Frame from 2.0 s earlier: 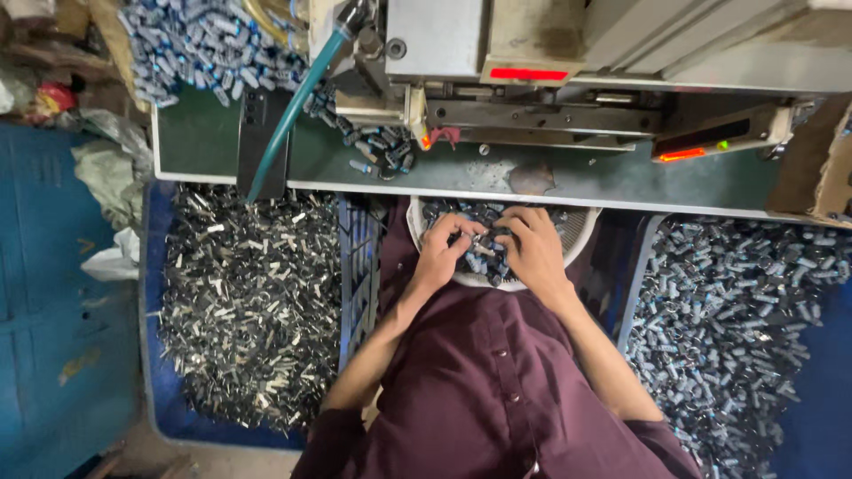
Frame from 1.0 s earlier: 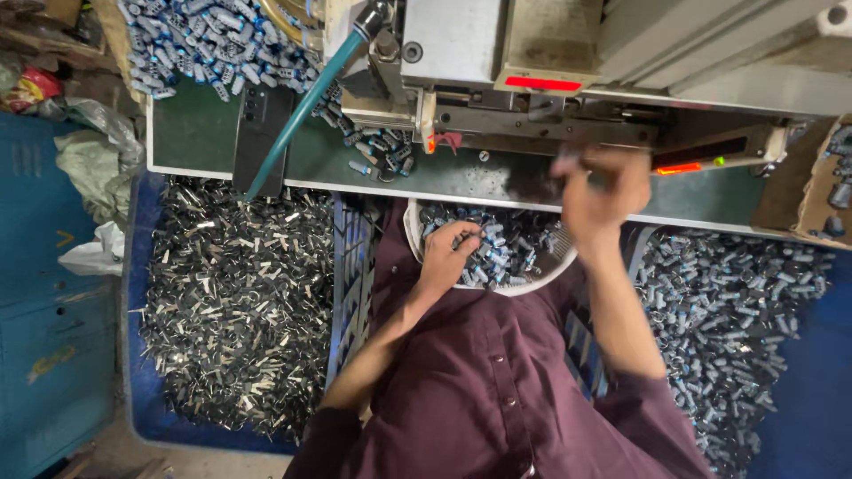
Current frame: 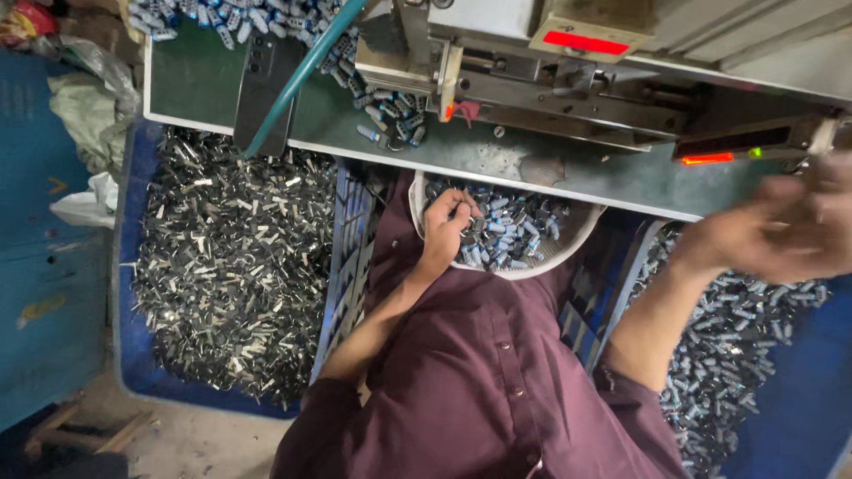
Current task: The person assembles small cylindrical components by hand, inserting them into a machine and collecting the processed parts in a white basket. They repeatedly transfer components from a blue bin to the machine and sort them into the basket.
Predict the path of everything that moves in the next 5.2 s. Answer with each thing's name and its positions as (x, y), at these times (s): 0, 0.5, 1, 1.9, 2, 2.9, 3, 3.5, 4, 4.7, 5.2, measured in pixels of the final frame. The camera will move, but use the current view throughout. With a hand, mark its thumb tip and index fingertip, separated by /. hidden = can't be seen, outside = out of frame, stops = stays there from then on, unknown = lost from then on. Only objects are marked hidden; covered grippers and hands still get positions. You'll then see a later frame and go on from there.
small blue-grey cylindrical component: hidden hidden (497, 223) hidden hidden hidden hidden hidden (566, 81) hidden hidden
left hand: (469, 205)/(472, 206) (469, 206)/(473, 205) (462, 206)/(464, 205) (442, 231)/(450, 231) (439, 230)/(446, 226) (488, 220)/(485, 204) (487, 220)/(482, 209) (483, 222)/(483, 212) (482, 220)/(478, 213) (475, 233)/(478, 209) (485, 218)/(483, 194)
right hand: (804, 152)/(810, 152) (767, 161)/(774, 169) (490, 227)/(495, 218) (598, 79)/(593, 78) (593, 76)/(580, 69) (742, 194)/(754, 181) (618, 211)/(619, 203) (500, 225)/(498, 211) (508, 226)/(500, 215) (503, 222)/(521, 218) (501, 222)/(508, 206)

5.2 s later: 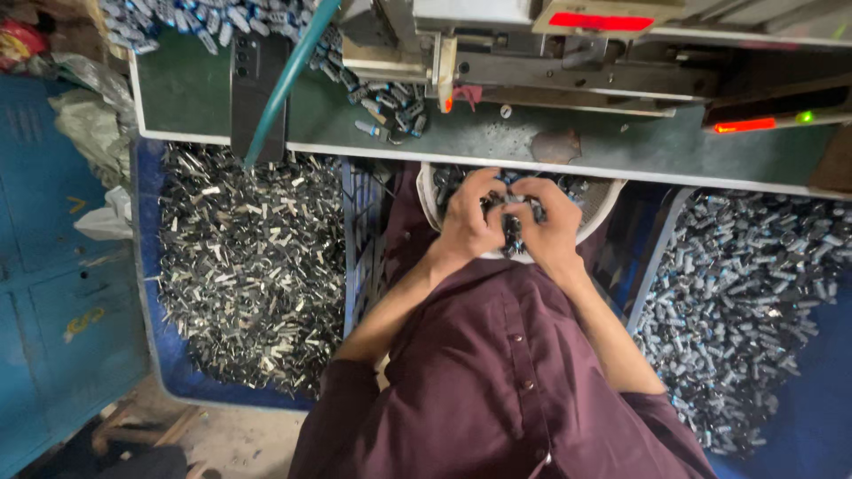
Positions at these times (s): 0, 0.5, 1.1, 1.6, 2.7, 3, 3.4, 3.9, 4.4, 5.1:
left hand: (498, 201)/(495, 177) (504, 208)/(498, 197) (456, 215)/(462, 195) (501, 197)/(487, 171) (472, 198)/(475, 185) (462, 202)/(455, 182) (469, 210)/(453, 197) (482, 218)/(476, 194) (460, 202)/(466, 194) (454, 195)/(459, 187)
right hand: (516, 203)/(522, 186) (514, 205)/(528, 195) (610, 43)/(609, 44) unknown

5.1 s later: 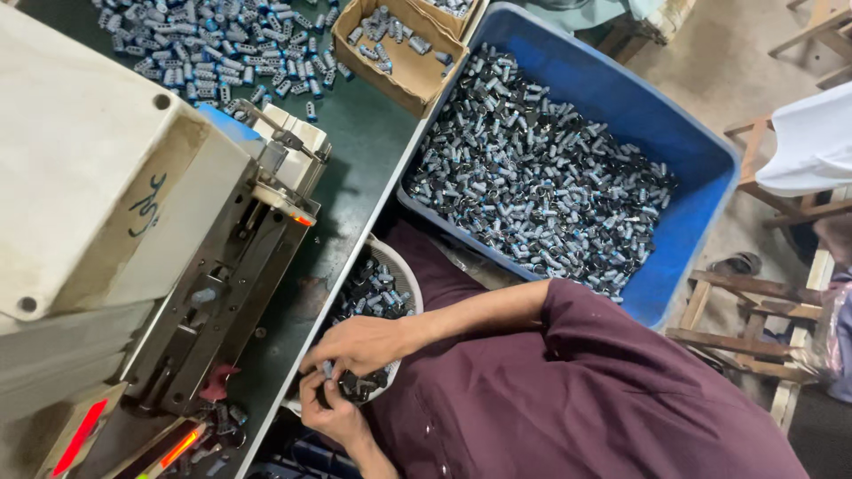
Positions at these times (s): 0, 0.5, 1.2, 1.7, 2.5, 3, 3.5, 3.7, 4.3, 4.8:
small blue-grey cylindrical component: (202, 295) (264, 279) (349, 255) (354, 271) (361, 295) (342, 336) (352, 352) (358, 345) (371, 346) (382, 326)
small blue-grey cylindrical component: (328, 367) (342, 354) hidden hidden hidden hidden hidden hidden hidden hidden
left hand: (332, 379)/(327, 372) (348, 360)/(339, 371) (340, 376)/(336, 388) (323, 380)/(323, 389) (343, 356)/(337, 362) (319, 385)/(292, 389) (329, 370)/(311, 369) (329, 371)/(320, 364) (343, 374)/(342, 353) (335, 384)/(319, 378)
right hand: (337, 376)/(316, 365) (353, 346)/(332, 348) (348, 260)/(335, 215) (361, 197)/(331, 152) (368, 304)/(356, 289) (337, 339)/(322, 326) (355, 339)/(347, 335) (357, 341)/(353, 347) (372, 344)/(375, 345) (378, 324)/(364, 320)

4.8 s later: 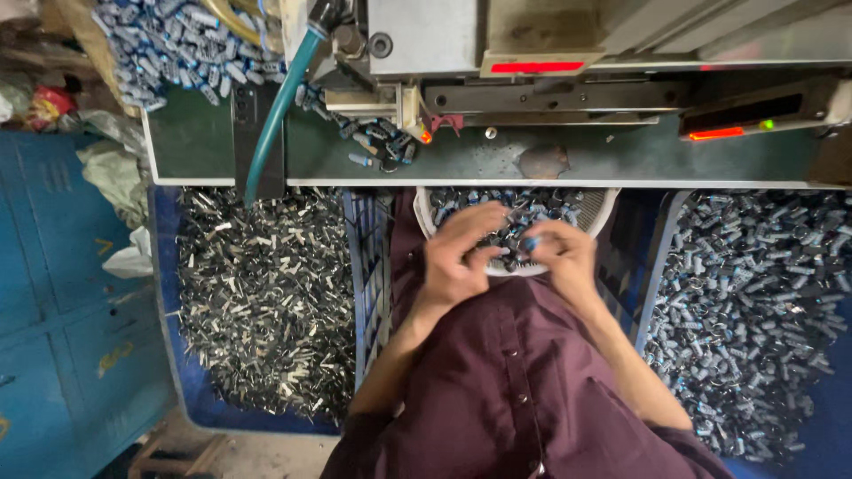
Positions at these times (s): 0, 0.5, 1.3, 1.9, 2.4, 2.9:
small blue-grey cylindrical component: hidden hidden (526, 212) (537, 197) hidden hidden
left hand: (489, 238)/(494, 222) (503, 239)/(499, 218) (502, 238)/(498, 222) (500, 209)/(510, 198) (495, 207)/(500, 194) (489, 208)/(497, 197)
right hand: (532, 239)/(530, 225) (520, 225)/(508, 197) (529, 218)/(525, 203) (539, 193)/(542, 183) (577, 67)/(567, 68) (820, 150)/(830, 120)

